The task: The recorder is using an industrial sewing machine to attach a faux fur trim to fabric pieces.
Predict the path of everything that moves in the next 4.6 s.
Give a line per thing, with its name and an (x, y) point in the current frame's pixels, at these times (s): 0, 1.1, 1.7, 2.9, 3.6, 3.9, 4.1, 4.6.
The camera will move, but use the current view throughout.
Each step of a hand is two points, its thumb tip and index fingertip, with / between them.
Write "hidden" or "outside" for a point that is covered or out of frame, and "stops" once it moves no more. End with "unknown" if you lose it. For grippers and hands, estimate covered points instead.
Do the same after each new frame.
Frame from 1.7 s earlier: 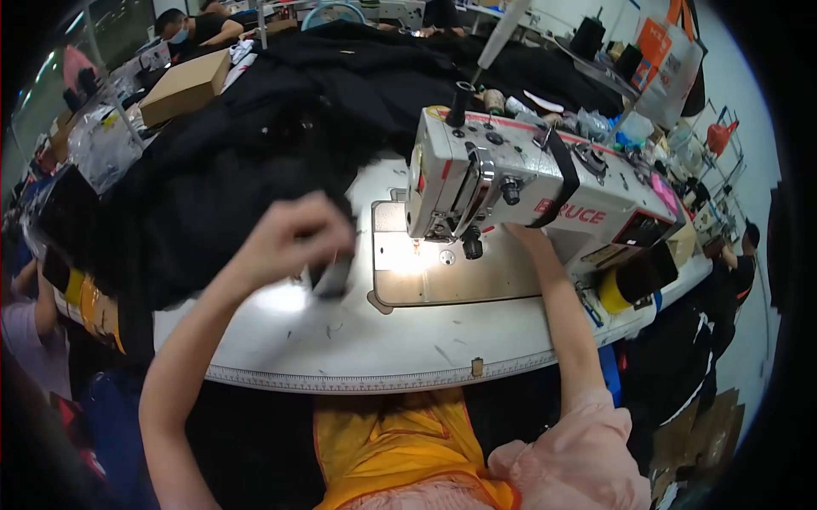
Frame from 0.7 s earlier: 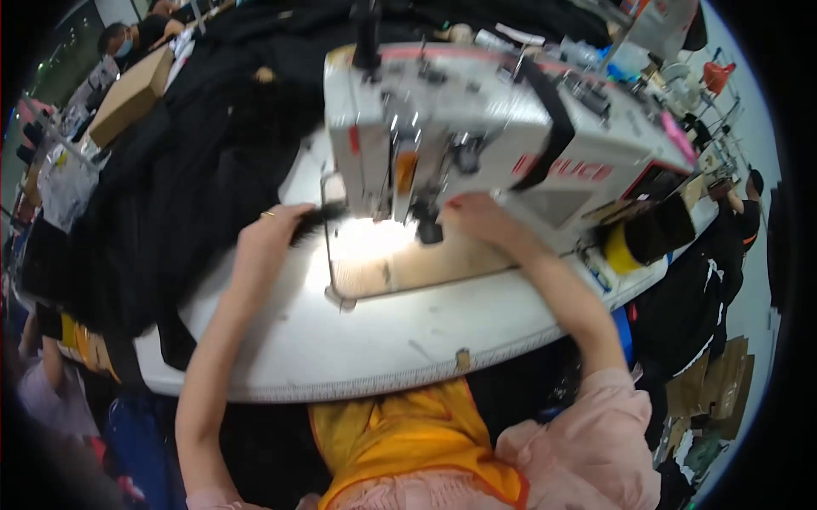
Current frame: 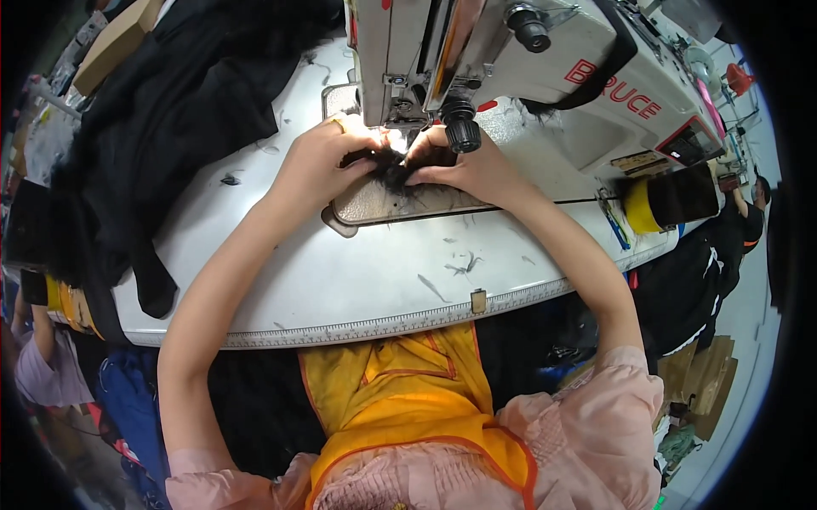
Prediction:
black faux fur trim loop: (393, 172) (380, 144) (382, 107) (434, 165) (431, 204) (428, 222) (427, 259) (424, 298)
black garment: (172, 134) (172, 134) (172, 134) (172, 143) (158, 190) stops
left hand: (364, 169)/(368, 152) (363, 143)/(356, 130) (187, 183)/(155, 144) (431, 226)/(446, 201) (401, 256)/(413, 239) (407, 284)/(421, 255) (411, 311)/(413, 290) (411, 381)/(426, 367)
right hand: (413, 182)/(409, 167) (406, 156)/(435, 148) (444, 133)/(448, 115) (471, 210)/(470, 193) (455, 253)/(448, 237) (453, 275)/(448, 260) (451, 312)/(444, 296) (457, 367)/(442, 350)

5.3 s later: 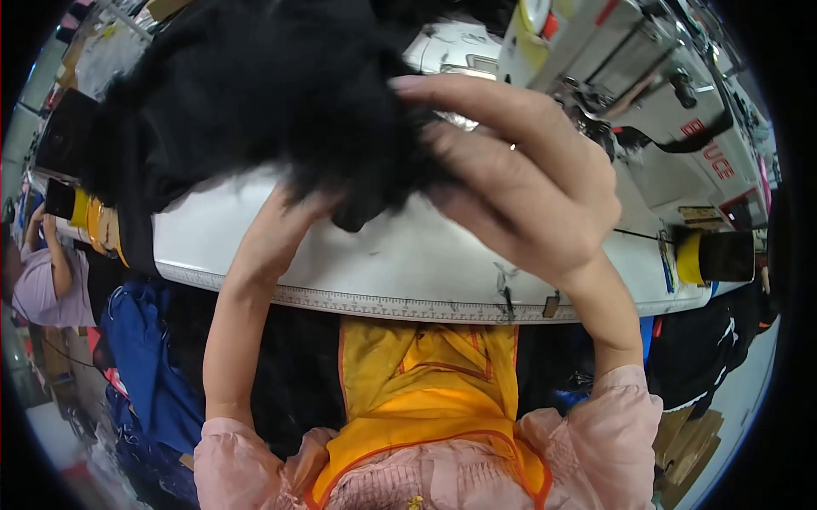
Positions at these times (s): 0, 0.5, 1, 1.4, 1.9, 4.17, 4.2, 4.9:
black faux fur trim loop: (351, 134) (335, 214) (354, 215) (356, 222) (370, 227) (498, 146) stops
black garment: (217, 108) (220, 100) (216, 110) (209, 128) (214, 125) (338, 37) stops
left hand: (333, 186)/(342, 171) (296, 175)/(323, 168) (309, 185)/(300, 167) (330, 207)/(326, 189) (367, 221)/(370, 192) (460, 146)/(484, 134) stops
right hand: (449, 162)/(447, 124) (410, 252)/(395, 232) (413, 262)/(403, 243) (414, 235)/(393, 224) (426, 240)/(404, 221) (534, 163)/(504, 138) (535, 163)/(505, 138) (533, 167)/(540, 163)

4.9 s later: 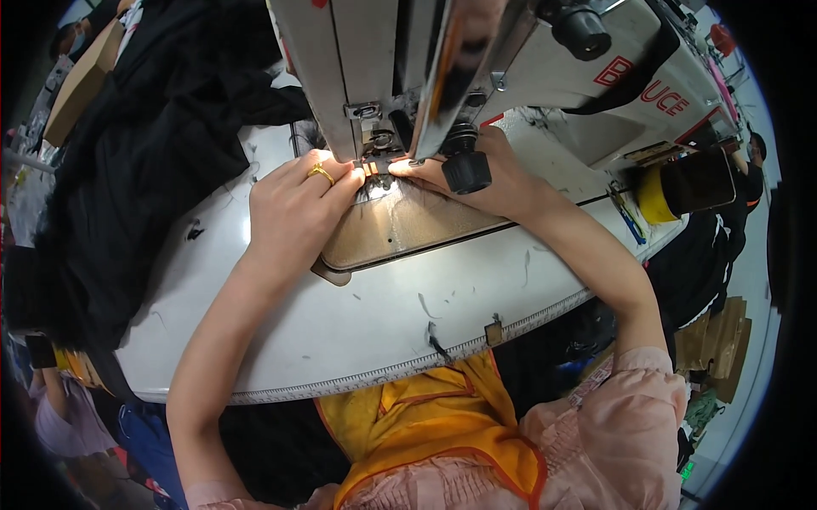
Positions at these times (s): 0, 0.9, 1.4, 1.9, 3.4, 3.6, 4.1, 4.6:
black faux fur trim loop: (379, 178) (379, 176) (373, 166) (355, 181) (375, 177) (377, 179) (379, 201) (362, 185)
left hand: (342, 193)/(354, 174) (343, 197)/(363, 178) (327, 201)/(356, 173) (315, 197)/(330, 170) (318, 181)/(333, 174) (316, 180)/(330, 173) (342, 211)/(354, 200) (302, 181)/(329, 163)
right hand: (432, 180)/(437, 172) (410, 176)/(392, 172) (435, 178)/(438, 176) (402, 188)/(390, 162) (441, 162)/(456, 162) (445, 164)/(456, 165) (414, 182)/(383, 179) (443, 180)/(449, 180)

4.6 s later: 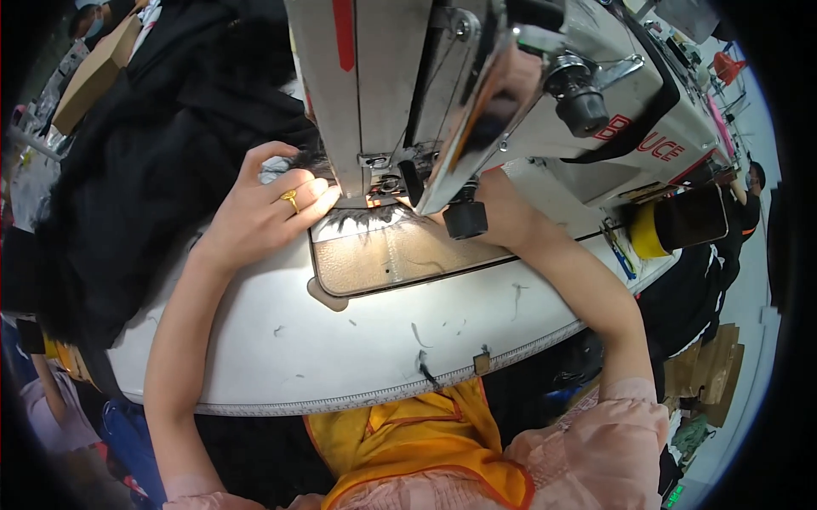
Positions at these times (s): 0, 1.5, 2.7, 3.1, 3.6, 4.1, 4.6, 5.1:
black faux fur trim loop: (361, 213) (358, 214) (359, 192) (359, 213) (362, 203) (362, 191) hidden hidden
black garment: (147, 172) (140, 222) (139, 261) (130, 238) (141, 203) (183, 218) (108, 246) (126, 223)
left hand: (304, 205)/(331, 190) (307, 213)/(334, 197) (310, 194)/(322, 175) (307, 212)/(332, 199) (312, 208)/(338, 193) (307, 195)/(330, 177) (259, 162)/(255, 151) (277, 163)/(280, 146)
right hand: (439, 212)/(445, 212) (426, 208)/(419, 208) (427, 190)/(426, 184) (424, 201)/(405, 192) (431, 200)/(443, 186) (438, 144)/(434, 123) (469, 113)/(468, 89) (538, 140)/(540, 107)

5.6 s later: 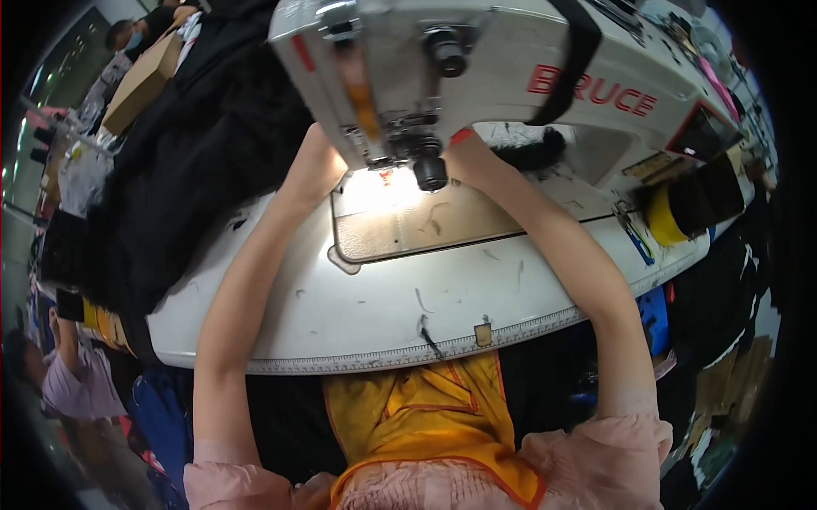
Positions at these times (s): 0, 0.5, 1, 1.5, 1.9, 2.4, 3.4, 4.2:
black faux fur trim loop: hidden (326, 148) (326, 148) (326, 148) (326, 148) (315, 135) (280, 78) (280, 78)
black faux fur trim loop: (526, 153) (404, 212) (391, 209) (394, 190) (389, 177) (388, 165) (305, 282) (333, 251)
black garment: (179, 185) (179, 185) (179, 185) (179, 185) (179, 185) (171, 210) (125, 274) (80, 329)
left hand: (359, 143)/(364, 129) (357, 250)/(378, 236) (386, 204)/(384, 192) (375, 194)/(376, 183) (368, 175)/(368, 165) (300, 163)/(302, 141) (287, 317)/(285, 316) (294, 286)/(294, 267)
right hand: (423, 145)/(419, 133) (468, 250)/(418, 210) (415, 211)/(413, 190) (404, 194)/(424, 180) (407, 173)/(433, 164) (425, 166)/(450, 165) (369, 297)/(356, 278) (396, 269)/(371, 249)

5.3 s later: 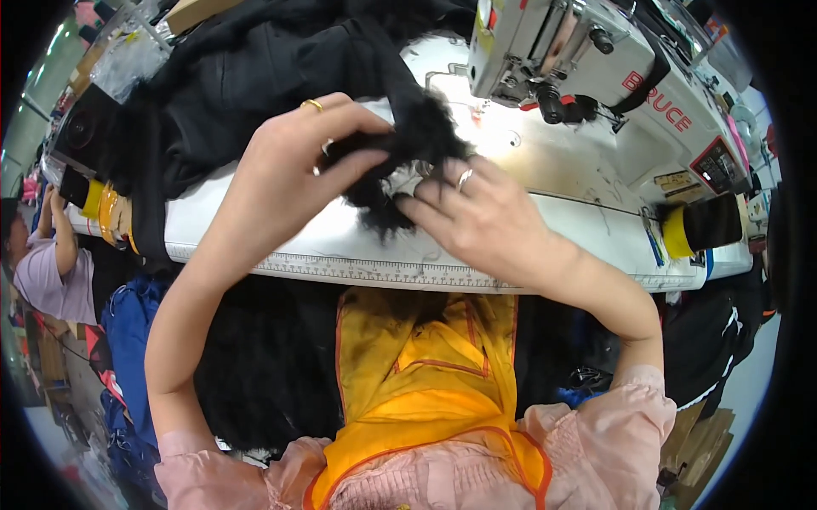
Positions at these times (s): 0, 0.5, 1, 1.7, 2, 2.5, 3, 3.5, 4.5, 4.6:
black faux fur trim loop: (402, 163) (441, 163) (462, 99) (460, 141) (467, 148) (462, 143) (472, 142) (475, 140) (471, 160) (475, 155)
black garment: (249, 89) (207, 93) (238, 84) (323, 46) (320, 46) (329, 46) (327, 45) (329, 42) (330, 48) (323, 46)
left hand: (374, 155)/(372, 135) (408, 192)/(409, 179) (435, 119)/(439, 111) (432, 158)/(459, 141) (432, 149)/(462, 138) (434, 146)/(460, 134) (438, 139)/(459, 136) (439, 137)/(462, 131) (432, 158)/(460, 139) (442, 155)/(456, 138)
right hand: (440, 226)/(425, 205) (460, 190)/(448, 162) (521, 145)/(513, 129) (501, 181)/(477, 145) (497, 181)/(475, 140) (499, 179)/(480, 148) (497, 165)/(519, 159) (517, 160)/(527, 159) (489, 171)/(486, 147) (499, 171)/(496, 143)

